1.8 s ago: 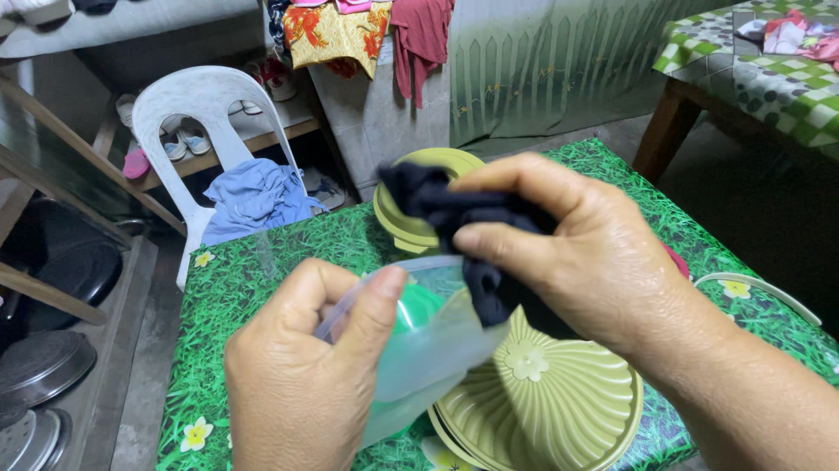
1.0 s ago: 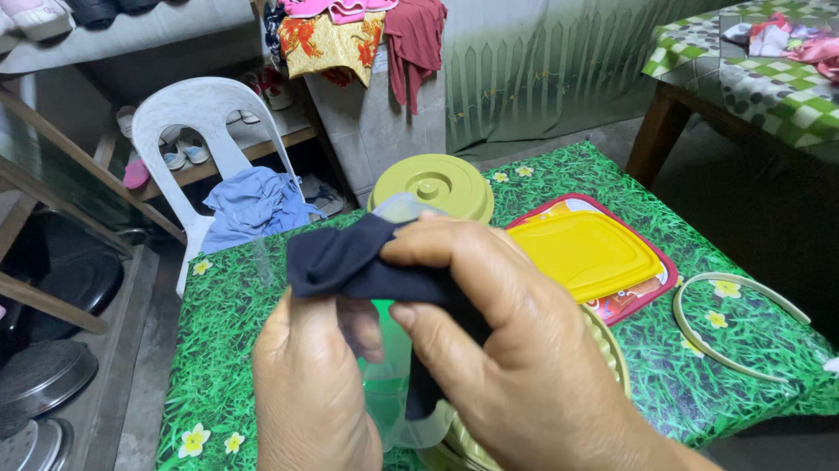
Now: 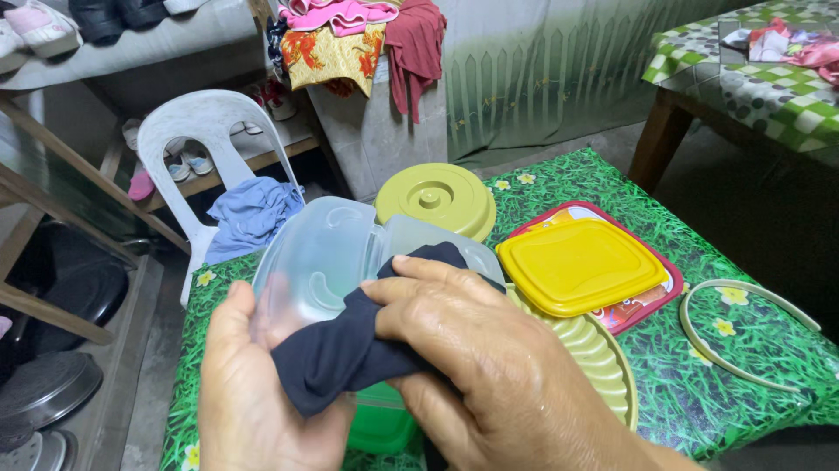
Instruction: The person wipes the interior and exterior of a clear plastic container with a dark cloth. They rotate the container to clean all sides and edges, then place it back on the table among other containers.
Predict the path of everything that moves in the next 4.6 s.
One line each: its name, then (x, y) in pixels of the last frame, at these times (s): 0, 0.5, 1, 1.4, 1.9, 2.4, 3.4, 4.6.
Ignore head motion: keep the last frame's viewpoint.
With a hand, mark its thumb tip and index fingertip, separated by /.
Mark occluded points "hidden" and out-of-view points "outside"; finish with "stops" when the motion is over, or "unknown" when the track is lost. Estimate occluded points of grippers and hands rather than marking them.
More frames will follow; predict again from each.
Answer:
clear plastic container: (361, 275) (364, 319) (346, 273) (377, 278) (437, 364) (400, 359) stops
dark navy cloth: (367, 334) (398, 307) (402, 308) (494, 261) (552, 254) (428, 263) (435, 244) (483, 278)
left hand: (244, 287)/(289, 277) (254, 294)/(299, 277) (219, 315)/(278, 302) (297, 296)/(301, 282) (266, 304)/(326, 302) (307, 291)/(331, 291) (320, 294)/(324, 284) (367, 279)/(365, 311)
right hand: (407, 378)/(386, 323) (415, 345)/(410, 305) (417, 370)/(389, 327) (494, 265)/(499, 230) (539, 241)/(510, 219) (450, 297)/(439, 260) (452, 286)/(451, 246) (469, 262)/(443, 251)

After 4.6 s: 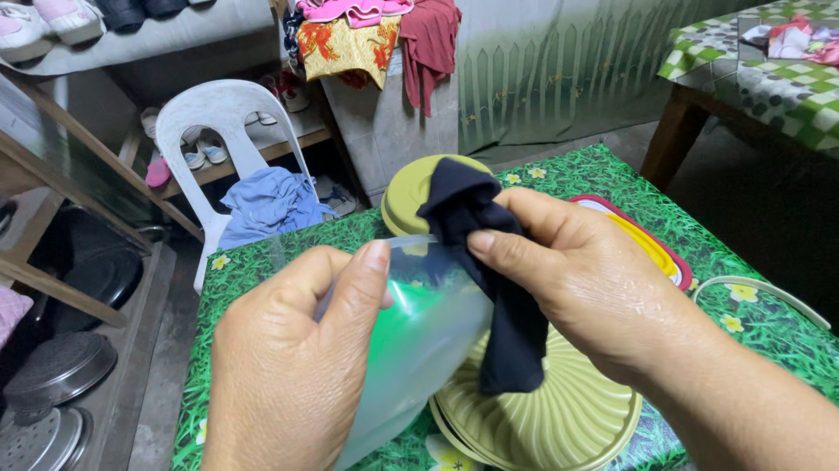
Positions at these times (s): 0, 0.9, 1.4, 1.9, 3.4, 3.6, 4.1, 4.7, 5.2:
clear plastic container: (406, 334) (403, 336) (392, 329) (401, 333) (401, 298) (387, 320) (390, 315) (384, 243) (369, 258)
dark navy cloth: (492, 262) (431, 244) (393, 228) (426, 219) (475, 212) (394, 241) (418, 221) (502, 228) (400, 265)
left hand: (377, 259)/(374, 292) (367, 247)/(376, 300) (328, 222)/(379, 242) (347, 255)/(369, 320) (295, 235)/(338, 313) (289, 236)/(349, 266) (314, 242)/(347, 307) (228, 240)/(282, 278) (304, 321)/(323, 325)
right hand: (479, 245)/(453, 235) (451, 282)/(430, 229) (422, 289)/(407, 235) (445, 259)/(428, 209) (464, 223)/(438, 182) (418, 306)/(396, 248) (425, 269)/(410, 221) (496, 213)/(493, 178) (435, 323)/(411, 260)

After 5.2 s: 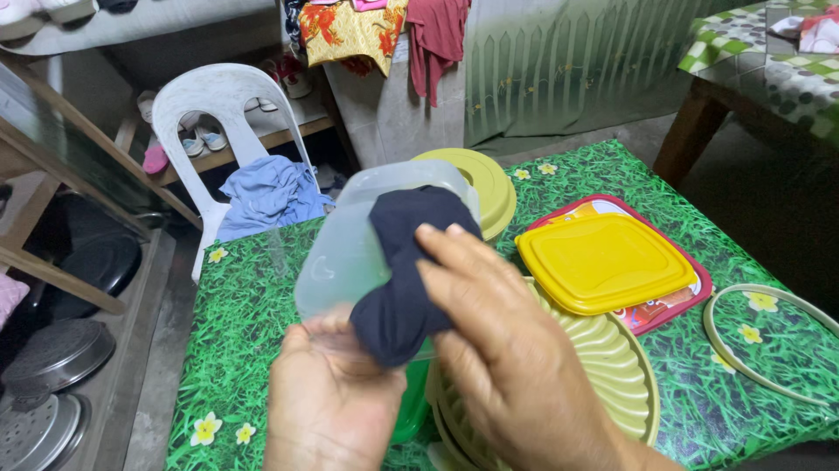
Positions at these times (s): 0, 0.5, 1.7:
clear plastic container: (374, 255) (366, 263) (414, 345)
dark navy cloth: (406, 268) (391, 279) (436, 256)
left hand: (307, 318)/(326, 323) (272, 326)/(315, 318) (312, 283)/(378, 325)
right hand: (442, 329)/(418, 264) (429, 358)/(406, 299) (444, 299)/(429, 252)

